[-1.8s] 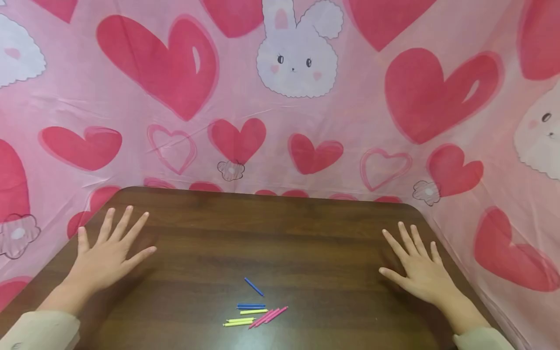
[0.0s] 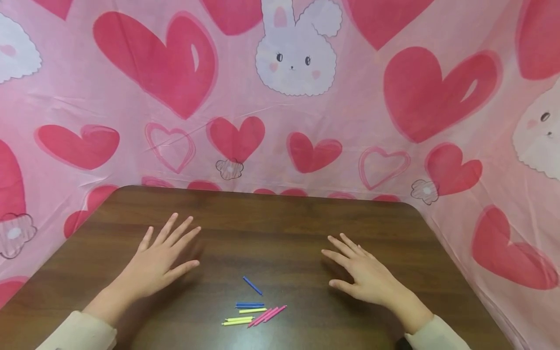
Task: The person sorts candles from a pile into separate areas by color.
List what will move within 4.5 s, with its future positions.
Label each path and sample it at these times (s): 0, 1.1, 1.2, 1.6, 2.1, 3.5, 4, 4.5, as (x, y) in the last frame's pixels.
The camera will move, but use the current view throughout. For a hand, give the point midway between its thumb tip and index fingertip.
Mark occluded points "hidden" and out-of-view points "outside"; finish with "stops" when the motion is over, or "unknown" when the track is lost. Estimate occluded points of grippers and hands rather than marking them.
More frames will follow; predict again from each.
left hand: (197, 248) (232, 275) (234, 278) (238, 288) (244, 306) (250, 328) stops
right hand: (327, 270) (291, 300) (290, 303) (285, 313) (283, 315) (285, 314) (286, 312) (290, 306)

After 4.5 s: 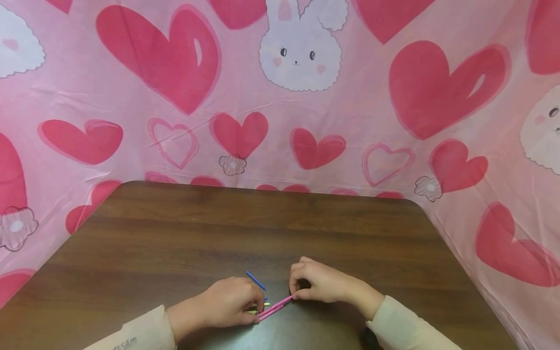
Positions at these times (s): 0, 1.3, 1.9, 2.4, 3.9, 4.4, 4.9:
pink candle: (283, 301) (287, 260) (285, 255) stops
pink candle: (264, 312) (266, 311) (267, 311) (269, 313) (266, 312) (256, 308) (246, 303)
left hand: (258, 323) (256, 321) (256, 322) (257, 322) (253, 318) (244, 314) (231, 311)
right hand: (293, 301) (295, 264) (294, 258) (294, 259) (310, 255) (319, 256) (321, 268)

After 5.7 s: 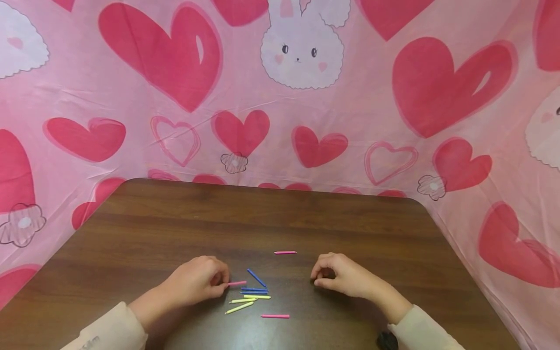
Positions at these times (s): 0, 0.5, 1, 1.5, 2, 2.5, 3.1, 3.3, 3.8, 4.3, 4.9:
pink candle: (235, 283) (239, 274) (240, 268) (243, 262) (251, 256) (258, 248) (272, 245) (275, 244) (283, 247) stops
left hand: (223, 292) (228, 282) (228, 274) (233, 269) (240, 263) (247, 254) (262, 250) (266, 250) (274, 252) stops
right hand: (314, 287) (304, 297) (296, 308) (289, 316) (285, 322) (285, 322) (287, 323) (287, 323) (287, 322) (289, 321) (294, 312)

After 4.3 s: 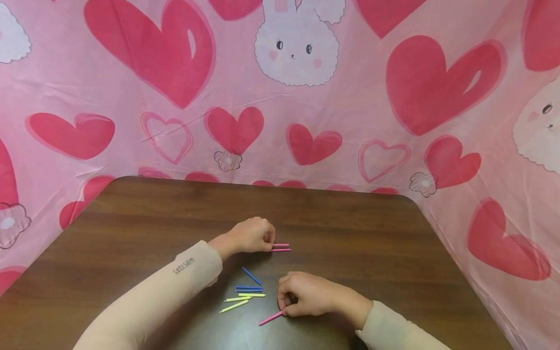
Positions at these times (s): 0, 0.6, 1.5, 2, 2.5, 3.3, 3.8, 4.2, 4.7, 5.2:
pink candle: (272, 318) (277, 311) (285, 292) (287, 285) (288, 279) (285, 267) (283, 261) (281, 253) (279, 245) (278, 243)
left hand: (270, 249) (270, 251) (263, 248) (254, 246) (245, 247) (238, 268) (239, 271) (240, 271) stops
right hand: (284, 319) (290, 310) (297, 295) (300, 288) (300, 283) (297, 272) (294, 266) (292, 258) (291, 251) (289, 248)

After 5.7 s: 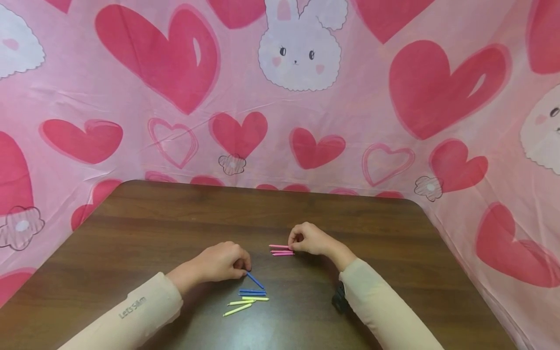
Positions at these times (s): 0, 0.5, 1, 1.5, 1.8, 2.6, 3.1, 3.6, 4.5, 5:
blue candle: (255, 280) (255, 280) (255, 280) (256, 278) (256, 278) (253, 276) (246, 274) (242, 268) (241, 257) (242, 248)
left hand: (245, 276) (244, 276) (244, 276) (244, 277) (243, 278) (237, 278) (230, 275) (227, 270) (225, 260) (228, 252)
right hand: (290, 250) (290, 251) (291, 251) (292, 250) (296, 248) (302, 248) (300, 253) (294, 262) (272, 278) (264, 289)

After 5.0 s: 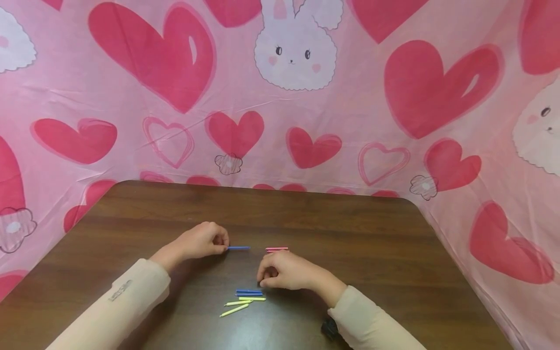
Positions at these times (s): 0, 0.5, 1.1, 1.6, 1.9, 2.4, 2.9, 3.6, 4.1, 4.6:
blue candle: (238, 248) (244, 242) (250, 239) stops
left hand: (224, 252) (231, 246) (236, 243) (236, 244) (237, 244) (234, 244) (220, 245) (215, 250) (216, 257) (221, 270)

